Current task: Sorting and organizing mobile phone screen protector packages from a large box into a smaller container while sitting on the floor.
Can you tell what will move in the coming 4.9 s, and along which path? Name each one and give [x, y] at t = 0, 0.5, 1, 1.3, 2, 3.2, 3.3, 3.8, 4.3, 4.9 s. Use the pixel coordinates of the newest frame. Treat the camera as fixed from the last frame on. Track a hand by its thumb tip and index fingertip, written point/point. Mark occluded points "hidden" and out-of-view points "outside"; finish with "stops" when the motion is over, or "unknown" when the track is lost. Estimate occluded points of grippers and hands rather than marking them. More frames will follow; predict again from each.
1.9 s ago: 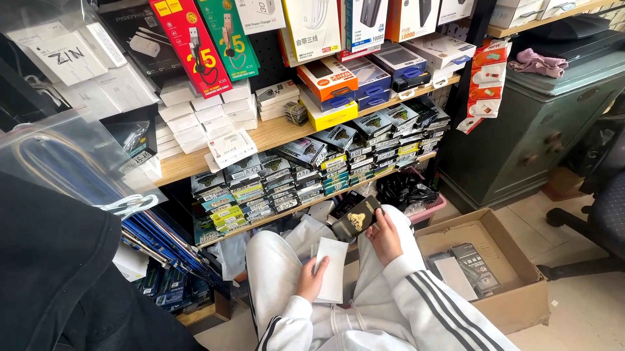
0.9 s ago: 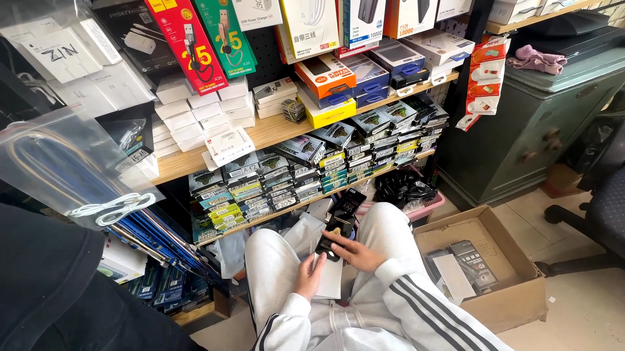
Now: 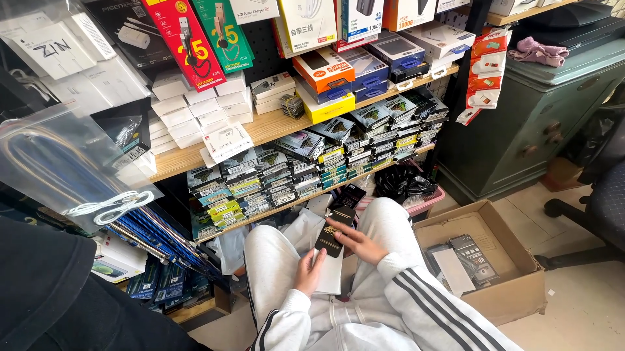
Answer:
right hand: [337, 234]/[329, 217] [337, 237]/[324, 232] [339, 232]/[332, 215] [330, 248]/[321, 243] [336, 234]/[331, 219] [336, 235]/[330, 221] [332, 244]/[324, 233] [339, 229]/[334, 218] [328, 249]/[320, 238] [339, 228]/[341, 206]

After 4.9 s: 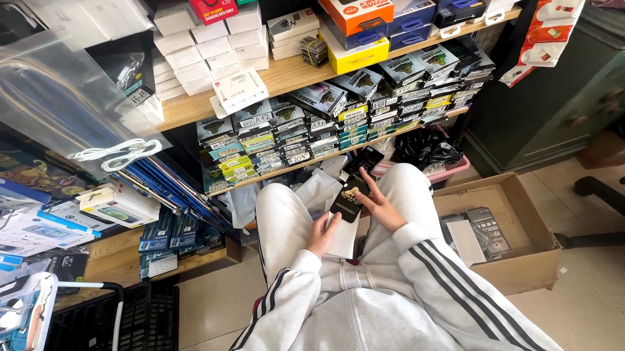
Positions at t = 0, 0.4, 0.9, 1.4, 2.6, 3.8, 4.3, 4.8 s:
black screen protector with gold logo: [351, 198] [351, 192] [349, 195] [345, 194] [339, 190] [338, 186] [344, 194] [349, 192]
right hand: [356, 193]/[360, 170] [344, 213]/[334, 206] [349, 195]/[347, 173] [341, 195]/[334, 181] [342, 206]/[336, 193] [346, 205]/[337, 203] [348, 198]/[346, 176] [349, 194]/[342, 183]

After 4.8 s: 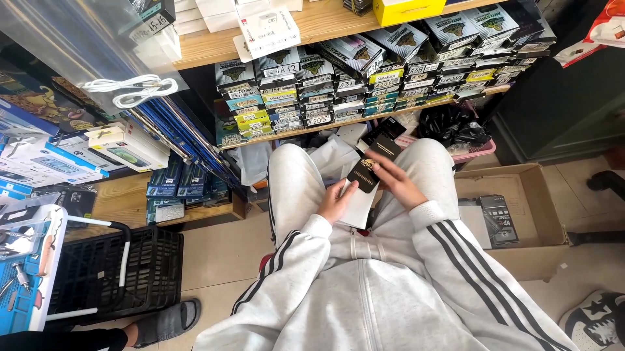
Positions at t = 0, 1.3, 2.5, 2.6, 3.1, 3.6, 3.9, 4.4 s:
right hand: [373, 166]/[366, 154] [378, 163]/[379, 140] [365, 183]/[356, 168] [362, 186]/[352, 176] [382, 160]/[390, 136] [364, 182]/[355, 175] [381, 160]/[382, 145] [377, 164]/[379, 169]

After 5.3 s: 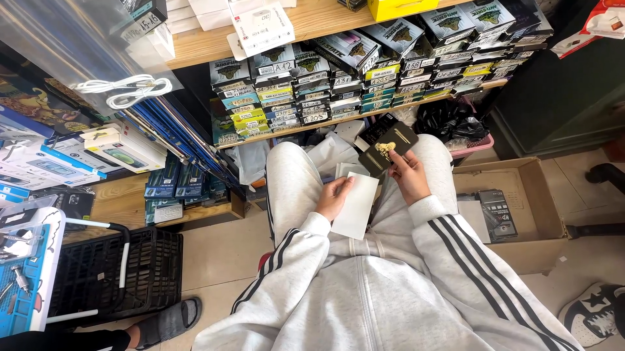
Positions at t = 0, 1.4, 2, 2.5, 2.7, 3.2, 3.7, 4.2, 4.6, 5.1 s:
black screen protector with gold logo: [388, 149] [366, 168] [354, 199] hidden hidden hidden hidden hidden hidden hidden
translucent white protective sleeve: [355, 206] [355, 206] [353, 203] [382, 164] [458, 133] [482, 230] [479, 223] stops
right hand: [387, 151]/[389, 154] [377, 169]/[382, 143] [369, 181]/[362, 168] [404, 153]/[400, 140] [480, 146]/[487, 136] [494, 246]/[503, 244] [470, 239]/[484, 238] [481, 153]/[478, 145] [375, 163]/[371, 158] [380, 163]/[378, 157]

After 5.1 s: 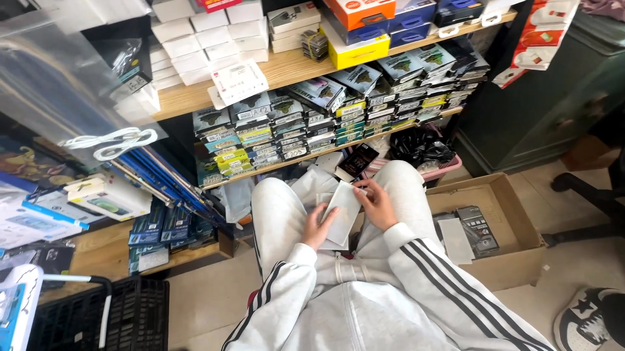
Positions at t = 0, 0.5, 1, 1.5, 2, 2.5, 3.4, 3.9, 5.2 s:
black screen protector with gold logo: hidden hidden [352, 184] [364, 177] [356, 185] [345, 191] stops
left hand: [339, 210]/[334, 204] [343, 211]/[343, 216] [339, 208]/[340, 216] [339, 207]/[337, 219] [335, 205]/[334, 220] stops
right hand: [356, 191]/[353, 185] [351, 190]/[351, 195] [356, 182]/[357, 189] [372, 173]/[372, 183] [371, 175]/[368, 182] [352, 190]/[348, 172] [343, 199]/[339, 183] [351, 188]/[346, 175] [349, 194]/[345, 178]

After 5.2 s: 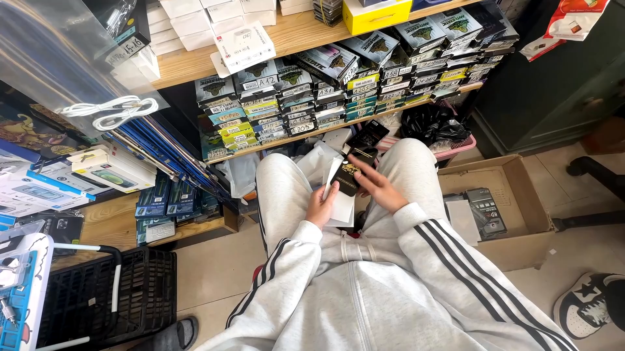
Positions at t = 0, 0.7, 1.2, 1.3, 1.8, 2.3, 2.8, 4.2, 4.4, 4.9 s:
black screen protector with gold logo: [353, 172] [345, 163] [354, 171] [355, 172] [343, 162] [347, 164] [355, 174] [354, 168] [358, 172] [348, 166]
right hand: [357, 173]/[354, 156] [347, 188]/[341, 191] [363, 166]/[365, 147] [365, 167]/[370, 145] [347, 188]/[339, 178] [356, 175]/[349, 167] [360, 172]/[364, 149] [353, 179]/[343, 171] [362, 166]/[364, 146] [347, 189]/[339, 175]

